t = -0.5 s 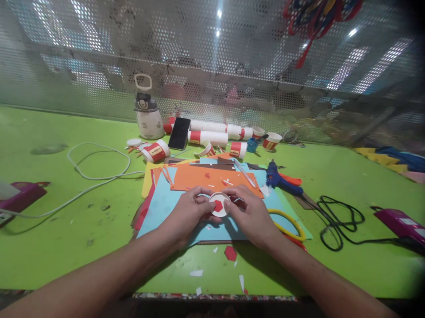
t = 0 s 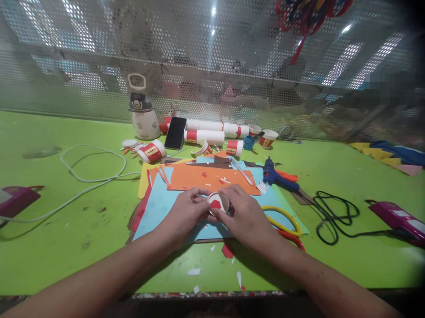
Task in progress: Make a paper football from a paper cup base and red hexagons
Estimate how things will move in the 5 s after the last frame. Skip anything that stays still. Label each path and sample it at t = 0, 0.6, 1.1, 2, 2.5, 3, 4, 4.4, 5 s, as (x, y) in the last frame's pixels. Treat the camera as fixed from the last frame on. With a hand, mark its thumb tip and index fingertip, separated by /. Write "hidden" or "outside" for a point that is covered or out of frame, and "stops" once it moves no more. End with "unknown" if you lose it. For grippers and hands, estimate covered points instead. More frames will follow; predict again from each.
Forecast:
right hand: (215, 207)/(215, 201) (218, 206)/(215, 202) (218, 207)/(214, 198) (223, 197)/(215, 195) (223, 202)/(213, 197) (222, 207)/(213, 196) (221, 214)/(211, 198) stops

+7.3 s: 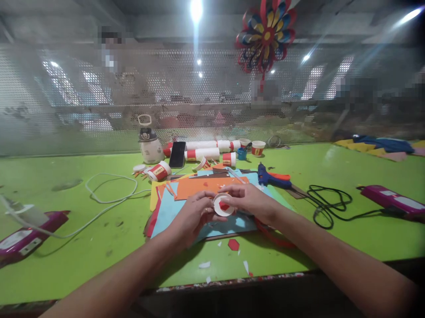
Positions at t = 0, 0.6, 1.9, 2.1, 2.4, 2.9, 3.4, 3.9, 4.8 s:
clear white pen: (236, 177) (236, 177) (236, 177) (236, 177) (236, 177) (236, 177) (236, 177) (236, 177) (255, 164)
left hand: (219, 204)/(220, 198) (221, 210)/(221, 202) (218, 209)/(217, 200) (221, 210)/(219, 201) (226, 223)/(228, 198) (230, 219)/(227, 192) (226, 219)/(225, 193) (225, 217)/(223, 195) (224, 221)/(226, 202)
right hand: (221, 202)/(218, 197) (218, 204)/(221, 205) (221, 213)/(214, 196) (220, 205)/(217, 194) (222, 206)/(218, 195) (232, 180)/(230, 183) (248, 163)/(249, 169) (247, 171)/(248, 168) (259, 164)/(259, 161)

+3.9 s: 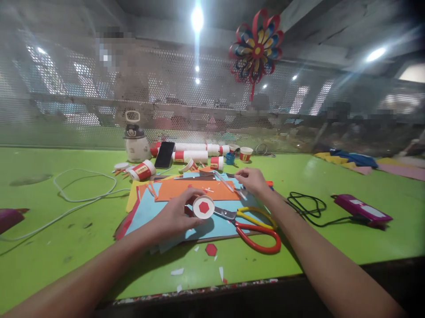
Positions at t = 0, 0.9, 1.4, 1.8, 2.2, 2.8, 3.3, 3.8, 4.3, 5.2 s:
white paper cup base with red hexagon: (203, 208) (204, 212) (202, 214) (201, 214) (200, 213) (202, 208) (203, 207) (204, 211) (203, 216) (201, 222)
clear white pen: (224, 182) (239, 167) (240, 180) (236, 182) (235, 184) (232, 191) (239, 177) (233, 178) (240, 189) (246, 217)
left hand: (205, 220)/(206, 198) (204, 224)/(207, 204) (202, 226)/(205, 206) (202, 226)/(202, 206) (203, 226)/(200, 206) (202, 218)/(204, 199) (203, 218)/(204, 199) (203, 222)/(204, 203) (201, 225)/(205, 210) (197, 230)/(202, 214)
right hand: (233, 175)/(234, 173) (243, 167)/(243, 165) (242, 167)/(242, 172) (241, 162)/(237, 173) (239, 162)/(236, 175) (222, 188)/(224, 191) (233, 171)/(223, 183) (232, 170)/(220, 183) (217, 198)/(221, 199) (215, 216)/(219, 224)

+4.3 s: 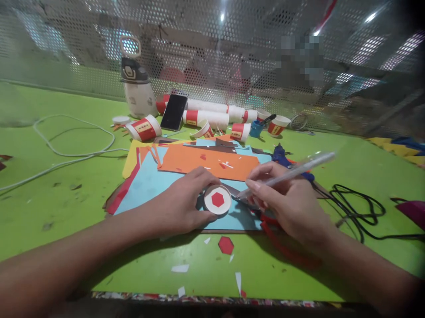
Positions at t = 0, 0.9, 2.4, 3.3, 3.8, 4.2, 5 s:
white paper cup base with red hexagon: (218, 201) (214, 207) stops
clear white pen: (286, 176) (282, 216) stops
left hand: (215, 213)/(222, 193) (208, 217)/(217, 198) (217, 221)/(218, 200) (216, 224)/(219, 199) (216, 223)/(218, 199) (216, 224)/(218, 200) (218, 221)/(218, 200)
right hand: (245, 183)/(250, 186) (238, 207)/(240, 217) (232, 217)/(234, 226) (235, 218)/(235, 227) stops

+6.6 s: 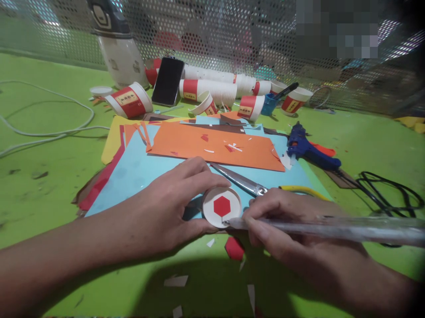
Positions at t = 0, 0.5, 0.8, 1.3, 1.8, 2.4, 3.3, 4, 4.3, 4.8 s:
white paper cup base with red hexagon: (222, 207) (222, 208) (223, 209) (223, 209) (223, 209) (224, 210) (240, 221) (260, 200) (261, 200) (245, 190)
clear white pen: (325, 228) (324, 229) (325, 230) (324, 228) (326, 229) (328, 229) (344, 220) (392, 225) (379, 204) (354, 207)
left hand: (226, 222)/(229, 196) (226, 222)/(230, 196) (225, 221)/(232, 196) (224, 221)/(233, 198) (223, 221)/(234, 198) (222, 220)/(234, 199) (235, 243)/(264, 193) (248, 226)/(268, 168) (242, 231)/(276, 172) (233, 216)/(257, 165)
right hand: (250, 221)/(251, 237) (244, 221)/(247, 237) (247, 227)/(249, 243) (246, 222)/(248, 236) (246, 223)/(248, 239) (245, 224)/(250, 242) (256, 206)/(253, 191) (314, 208)/(278, 202) (294, 194)/(276, 201) (274, 202)/(260, 194)

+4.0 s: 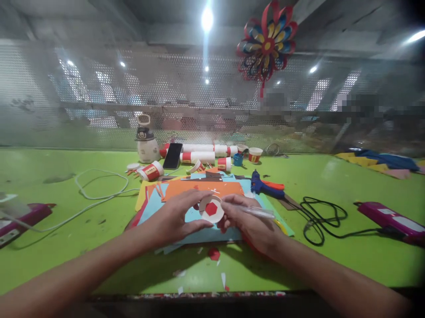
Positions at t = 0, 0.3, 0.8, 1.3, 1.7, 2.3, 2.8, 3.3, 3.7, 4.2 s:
white paper cup base with red hexagon: (211, 209) (214, 210) (209, 208) (210, 211) (208, 210) (205, 225) stops
clear white pen: (247, 209) (249, 204) (244, 207) (243, 207) (242, 209) (240, 204) (240, 212) stops
left hand: (210, 223)/(215, 197) (208, 226)/(219, 199) (206, 223)/(212, 197) (205, 226)/(211, 199) (204, 224)/(210, 202) (205, 237)/(211, 224) (204, 238)/(207, 219) stops
right hand: (221, 206)/(219, 210) (221, 205)/(221, 211) (217, 210)/(217, 210) (217, 208)/(219, 212) (216, 209)/(217, 212) (221, 206)/(218, 219) (216, 220)/(217, 227) stops

